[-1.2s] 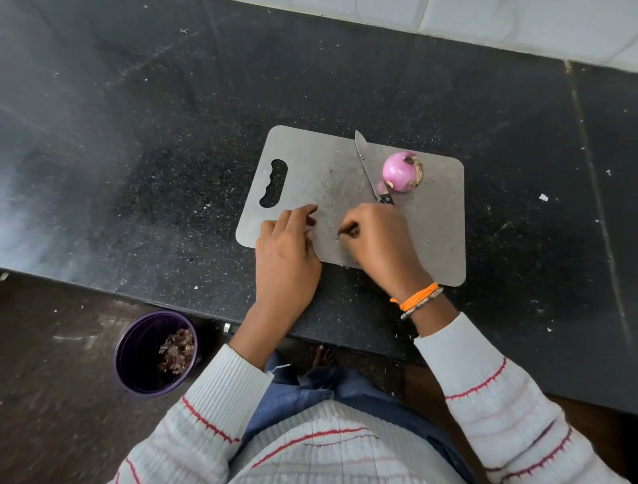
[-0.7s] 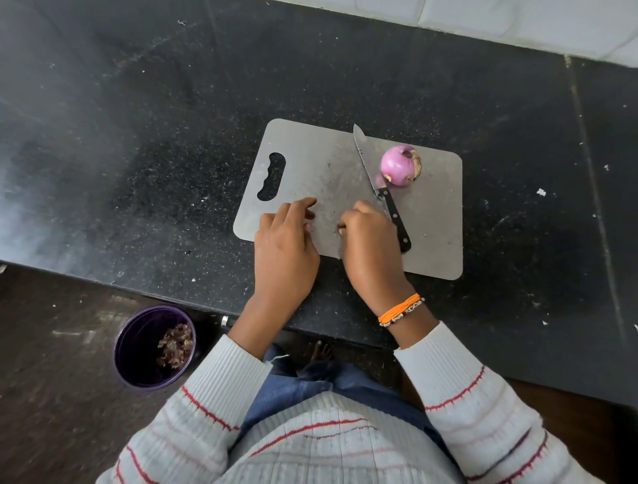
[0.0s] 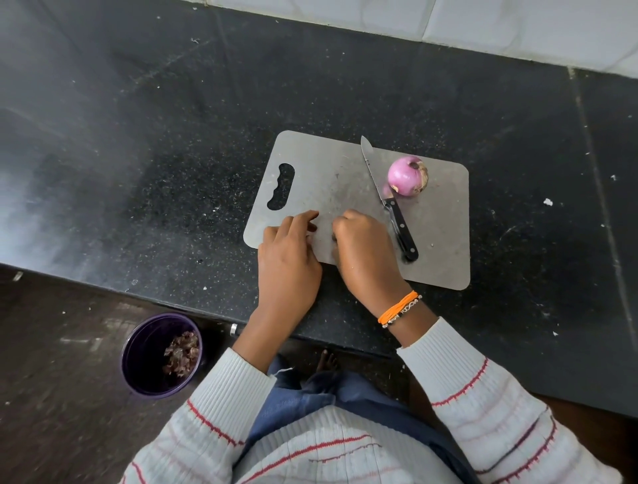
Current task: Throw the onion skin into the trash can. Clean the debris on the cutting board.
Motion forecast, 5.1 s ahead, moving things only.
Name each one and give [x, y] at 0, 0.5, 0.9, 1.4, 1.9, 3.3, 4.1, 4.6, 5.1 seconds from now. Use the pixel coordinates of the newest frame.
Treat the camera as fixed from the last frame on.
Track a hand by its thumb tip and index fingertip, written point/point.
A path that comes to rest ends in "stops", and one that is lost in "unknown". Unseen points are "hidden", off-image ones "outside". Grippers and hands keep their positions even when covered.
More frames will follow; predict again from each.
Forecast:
peeled red onion: [407, 177] [407, 177] [407, 177] [407, 177] [407, 177] [407, 177] [407, 175] [361, 183] [361, 191]
black-handled knife: [389, 202] [389, 202] [389, 202] [389, 202] [389, 202] [389, 202] [389, 202] [389, 202] [399, 210]
onion skin scraps: [310, 237] [195, 277] [35, 368] [103, 376] [134, 380] hidden hidden hidden hidden
left hand: [298, 242]/[312, 212] [187, 281]/[199, 244] [25, 376]/[32, 346] [111, 394]/[115, 381] [130, 386]/[133, 374] [296, 233]/[311, 215] [397, 192]/[401, 156] [371, 204]/[360, 157] [371, 211]/[362, 168]
right hand: [345, 242]/[342, 245] [219, 244]/[214, 246] [58, 343]/[46, 347] [144, 352]/[145, 350] [157, 350]/[151, 352] [326, 233]/[313, 226] [410, 188]/[422, 156] [397, 199]/[397, 188] [392, 218]/[402, 209]

